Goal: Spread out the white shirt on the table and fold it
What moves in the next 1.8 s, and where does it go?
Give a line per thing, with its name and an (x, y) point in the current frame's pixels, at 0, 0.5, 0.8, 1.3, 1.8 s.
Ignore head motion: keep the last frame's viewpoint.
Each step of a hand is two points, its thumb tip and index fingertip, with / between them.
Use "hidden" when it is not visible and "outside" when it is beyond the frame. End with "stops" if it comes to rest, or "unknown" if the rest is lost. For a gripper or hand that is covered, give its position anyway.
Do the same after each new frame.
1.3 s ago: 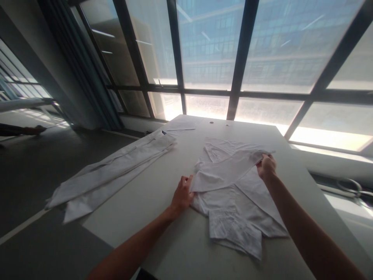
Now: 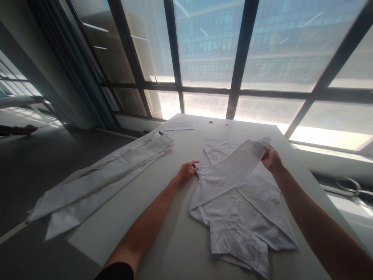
left hand: (197, 169)/(200, 163) (208, 181)/(210, 173) (210, 188)/(209, 176) stops
right hand: (263, 143)/(263, 143) (259, 153)/(260, 150) (259, 155)/(262, 152) (256, 157)/(259, 152) (248, 160)/(251, 155)

